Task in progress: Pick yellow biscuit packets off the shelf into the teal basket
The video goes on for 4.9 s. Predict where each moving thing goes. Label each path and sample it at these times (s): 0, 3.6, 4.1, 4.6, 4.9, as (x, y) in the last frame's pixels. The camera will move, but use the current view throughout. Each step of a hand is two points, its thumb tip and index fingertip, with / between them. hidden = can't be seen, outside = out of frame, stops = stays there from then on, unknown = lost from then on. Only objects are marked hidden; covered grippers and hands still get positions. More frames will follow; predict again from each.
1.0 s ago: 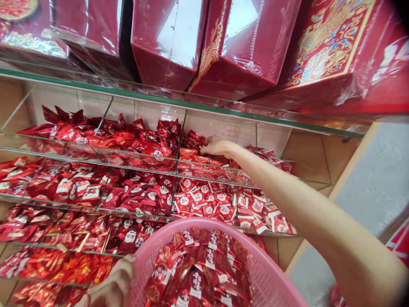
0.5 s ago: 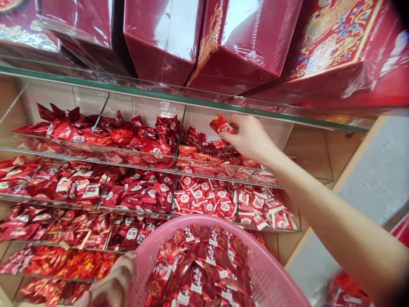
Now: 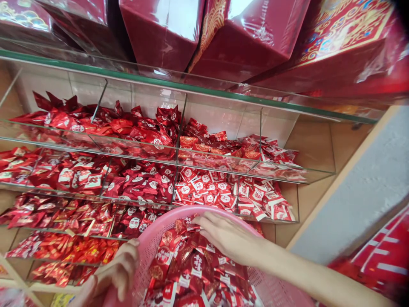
red snack packet: hidden (203, 129) (218, 115) (201, 214) (202, 222)
right hand: (205, 232)/(194, 227) (201, 129)/(203, 134) (218, 120)/(213, 122) (211, 226)/(207, 218) (208, 233)/(202, 210)

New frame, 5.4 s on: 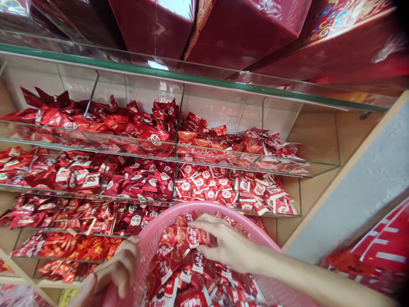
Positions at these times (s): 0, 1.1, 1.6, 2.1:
pink plastic basket: (206, 263) hidden hidden (213, 258)
right hand: (200, 250)/(187, 225) (199, 153)/(193, 149) (182, 125)/(188, 124) (187, 124)/(189, 122)

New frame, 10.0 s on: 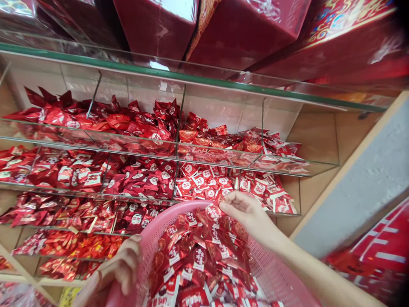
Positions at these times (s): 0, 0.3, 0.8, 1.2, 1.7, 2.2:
red snack packet: (214, 213) (207, 214) (210, 233) (201, 235) stops
right hand: (222, 204)/(224, 207) (216, 213)/(216, 207) (213, 231)/(211, 222) (204, 231)/(202, 223) (204, 227)/(206, 223) (204, 227)/(207, 221)

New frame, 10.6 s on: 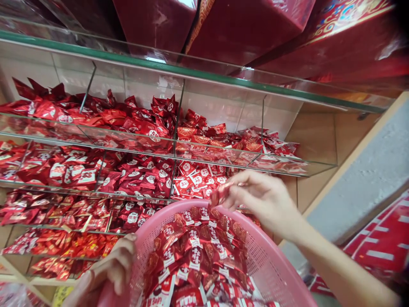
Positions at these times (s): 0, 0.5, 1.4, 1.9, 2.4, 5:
red snack packet: (219, 196) (201, 224) (217, 210) (189, 213) (175, 225) hidden
right hand: (232, 191)/(229, 190) (216, 231)/(213, 229) (221, 218)/(219, 205) (196, 209)/(199, 200) (180, 216)/(178, 208) (213, 113)/(215, 117)

